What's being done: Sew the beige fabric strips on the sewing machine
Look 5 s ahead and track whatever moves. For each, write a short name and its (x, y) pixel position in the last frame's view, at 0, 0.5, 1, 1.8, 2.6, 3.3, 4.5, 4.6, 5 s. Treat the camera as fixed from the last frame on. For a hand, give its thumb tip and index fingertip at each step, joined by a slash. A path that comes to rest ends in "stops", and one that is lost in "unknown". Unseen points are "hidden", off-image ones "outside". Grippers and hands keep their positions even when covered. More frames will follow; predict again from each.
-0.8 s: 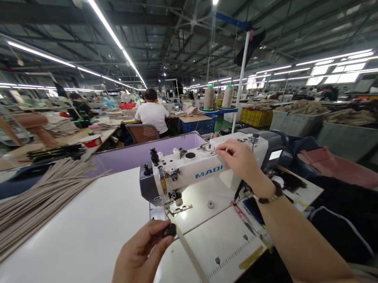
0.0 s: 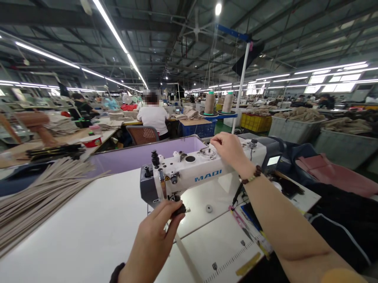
dark bobbin case with wound bobbin: (180, 209) (183, 200) (184, 203) (179, 205) (181, 213) (186, 206) (192, 191) stops
empty silver bobbin: (209, 208) (209, 208) (207, 207) (205, 149) stops
pink-handled thread snips: (237, 218) (237, 218) (237, 218) (237, 218) (237, 218) (237, 217) (220, 159) (219, 159) (218, 157)
left hand: (183, 213)/(183, 205) (186, 203)/(186, 196) (186, 205)/(187, 198) (180, 208)/(184, 201) (181, 214)/(187, 207) (187, 211)/(188, 202) (192, 194)/(196, 187) stops
right hand: (213, 142)/(211, 146) (238, 165)/(234, 162) (209, 211)/(204, 211) (211, 150)/(203, 148) (215, 152)/(204, 144) (239, 206)/(232, 209) (225, 163)/(220, 155) (223, 163)/(220, 155) (219, 159)/(219, 153)

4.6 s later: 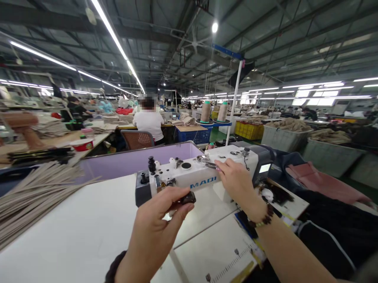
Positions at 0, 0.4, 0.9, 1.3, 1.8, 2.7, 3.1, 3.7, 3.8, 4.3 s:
dark bobbin case with wound bobbin: (189, 198) (187, 199) (183, 209) (167, 238) (172, 252) (173, 253) (168, 248) (163, 246) (162, 246) (159, 246)
pink-handled thread snips: (214, 166) (213, 164) (215, 163) (199, 231) (191, 244) (192, 237) (189, 249) (190, 247) (187, 251) (188, 256)
left hand: (186, 202)/(192, 194) (186, 202)/(191, 196) (181, 212)/(187, 205) (158, 249)/(174, 246) (168, 262)/(171, 244) (170, 266)/(174, 245) (160, 256)/(172, 254) (155, 256)/(165, 253) (153, 257)/(163, 254) (150, 255)/(160, 254)
right hand: (217, 169)/(215, 162) (214, 166)/(214, 160) (217, 165)/(216, 163) (199, 236)/(194, 233) (187, 254)/(188, 258) (189, 239)/(185, 248) (187, 255)/(189, 263) (187, 253)/(192, 257) (184, 258)/(191, 261) (184, 258)/(191, 266)

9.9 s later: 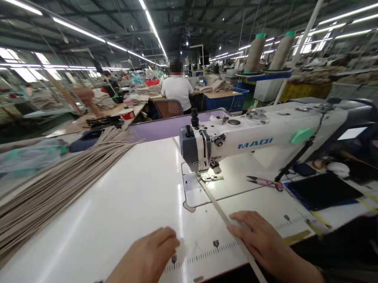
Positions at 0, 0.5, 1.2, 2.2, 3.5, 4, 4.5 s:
pink-handled thread snips: (264, 182) (264, 182) (264, 178) (208, 188) stops
beige fabric strip: (224, 218) (206, 222) (201, 223) (215, 219) (218, 222) stops
left hand: (173, 252)/(184, 253) (200, 200)/(206, 200) (199, 209)/(203, 207) (210, 231)/(208, 231) stops
right hand: (243, 234)/(228, 229) (227, 253)/(216, 248) (271, 177)/(264, 178) (208, 192)/(210, 189) stops

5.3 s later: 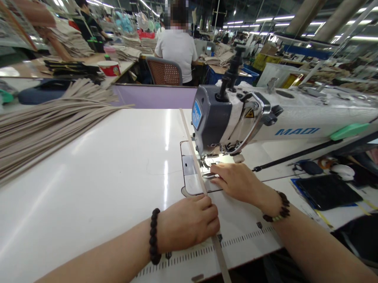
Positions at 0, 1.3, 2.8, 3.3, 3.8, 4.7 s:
pink-handled thread snips: (213, 175) (211, 176) (232, 170) (220, 181) (218, 174) (217, 178)
beige fabric strip: (209, 204) (208, 202) (211, 202) (212, 205) (228, 208) (220, 204)
left hand: (214, 225)/(211, 226) (213, 225)/(211, 226) (217, 214)/(220, 213) (210, 205)/(215, 206) (236, 222)/(228, 224) (222, 208)/(224, 200)
right hand: (214, 178)/(216, 176) (212, 178)/(215, 179) (223, 176)/(224, 181) (214, 184)/(216, 190) (210, 176)/(223, 184) (215, 180)/(219, 186)

